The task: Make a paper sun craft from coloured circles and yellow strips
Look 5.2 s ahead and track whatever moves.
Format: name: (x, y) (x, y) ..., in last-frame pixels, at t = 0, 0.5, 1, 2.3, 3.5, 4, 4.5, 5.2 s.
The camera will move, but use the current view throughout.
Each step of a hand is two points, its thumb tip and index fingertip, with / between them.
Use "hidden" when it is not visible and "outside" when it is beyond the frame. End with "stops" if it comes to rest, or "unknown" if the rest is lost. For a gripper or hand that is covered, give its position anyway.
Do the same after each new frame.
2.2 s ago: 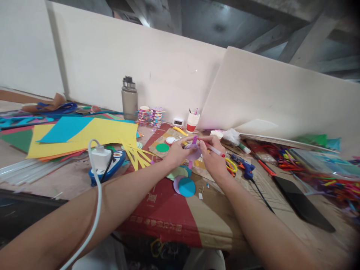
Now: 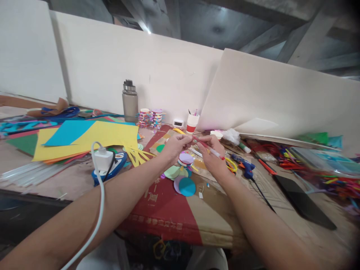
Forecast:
purple paper sun with yellow and purple rays: (186, 158) (186, 158) (186, 158) (186, 158) (186, 158) (187, 158) (191, 150) (186, 139)
thin clear red pen: (210, 149) (219, 143) (212, 146) (214, 144) (203, 149) hidden hidden hidden
left hand: (194, 138)/(193, 141) (188, 132)/(188, 138) (191, 141)/(193, 141) (197, 143)/(197, 145) (202, 149)/(194, 157) (188, 158)/(181, 159) (189, 148)/(186, 142) (190, 140)/(186, 139)
right hand: (198, 144)/(198, 142) (205, 137)/(204, 139) (198, 142)/(199, 142) (201, 138)/(201, 142) (196, 155)/(199, 161) (191, 158)/(193, 162) (196, 148)/(201, 149) (199, 150)/(202, 156)

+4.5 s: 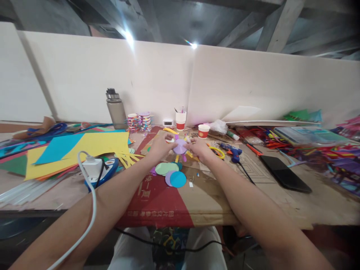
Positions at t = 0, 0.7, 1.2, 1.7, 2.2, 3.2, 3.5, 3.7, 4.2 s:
purple paper sun with yellow and purple rays: (180, 146) (173, 137) (172, 141) (172, 145) (171, 150) stops
white marker with red end: hidden hidden hidden (186, 145) (191, 141) (202, 133) (202, 131) (200, 133) (190, 140)
left hand: (177, 145)/(174, 140) (177, 137)/(173, 137) (174, 142)/(170, 141) (171, 146)/(166, 146) (167, 138)/(162, 137) (182, 141)/(180, 149) (187, 154)/(187, 155) (189, 154)/(188, 157) (166, 148)/(162, 152)
right hand: (184, 144)/(188, 144) (187, 145)/(190, 150) (190, 149)/(191, 150) (192, 148)/(190, 147) (188, 138)/(185, 133) (204, 123)/(202, 132) (200, 125)/(198, 130) (196, 128)/(195, 133) (183, 143)/(183, 142)

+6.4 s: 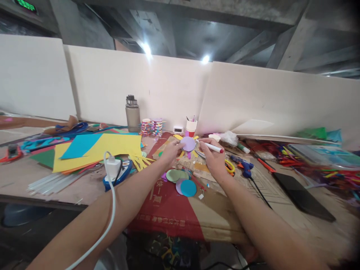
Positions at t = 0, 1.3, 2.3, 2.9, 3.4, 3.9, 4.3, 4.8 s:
white marker with red end: (213, 147) (206, 149) (207, 149) (208, 149) stops

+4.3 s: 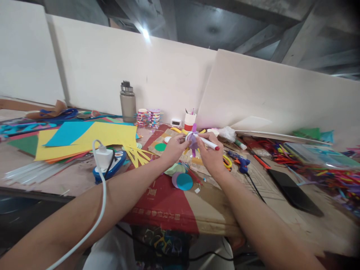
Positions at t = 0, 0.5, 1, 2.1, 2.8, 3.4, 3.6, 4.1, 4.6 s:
purple paper sun with yellow and purple rays: (192, 140) (193, 141) (193, 140) (193, 138) (193, 138) (193, 136) (193, 136) (192, 135) (191, 133)
white marker with red end: (208, 143) (209, 142) (211, 142) (213, 142) stops
left hand: (194, 141)/(191, 142) (194, 141)/(191, 142) (194, 141)/(192, 139) (194, 139)/(192, 139) (193, 138)/(190, 139) (191, 138)/(190, 138) (192, 137)/(190, 137) (190, 136)/(189, 135) (190, 135)/(187, 133)
right hand: (198, 138)/(197, 139) (200, 137)/(199, 138) (201, 137)/(200, 138) (203, 136)/(202, 137) stops

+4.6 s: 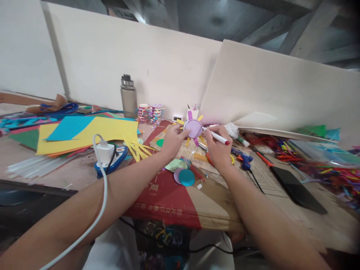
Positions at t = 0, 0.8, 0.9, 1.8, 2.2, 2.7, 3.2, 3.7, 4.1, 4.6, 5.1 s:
purple paper sun with yellow and purple rays: (193, 128) (191, 126) (191, 126) (191, 124) (192, 125) (193, 126) (195, 128) (198, 129) (199, 131) stops
white marker with red end: (218, 137) (215, 138) (215, 138) (212, 141) stops
left hand: (193, 130)/(189, 129) (191, 127)/(188, 128) (191, 127)/(188, 127) (192, 126)/(188, 127) (193, 127)/(190, 127) (193, 125)/(192, 128) (192, 125)/(192, 130) (193, 126)/(192, 132) (195, 128)/(194, 135) stops
right hand: (207, 130)/(207, 132) (205, 132)/(204, 135) (204, 132)/(204, 135) (200, 135)/(201, 137) stops

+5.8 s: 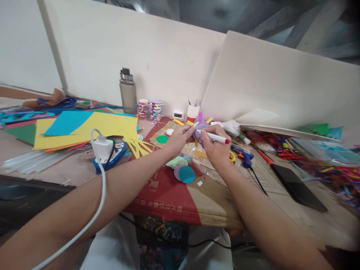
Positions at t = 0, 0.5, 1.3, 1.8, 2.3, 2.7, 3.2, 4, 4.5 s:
purple paper sun with yellow and purple rays: (201, 130) (201, 131) (201, 131) (201, 131) (198, 127) (197, 124) (198, 127) stops
left hand: (199, 128)/(198, 134) (199, 128)/(199, 134) (198, 128)/(197, 135) (197, 127)/(197, 135) (193, 123)/(195, 127) (192, 121)/(194, 124) (195, 123)/(195, 128) (198, 126)/(198, 132) (197, 125)/(196, 131)
right hand: (203, 132)/(203, 135) (206, 129)/(205, 132) (204, 131)/(204, 133) (203, 132)/(203, 134) (208, 127)/(208, 130) (205, 130)/(204, 131) (206, 129)/(205, 129) (203, 129)/(203, 130) (208, 128)/(207, 129)

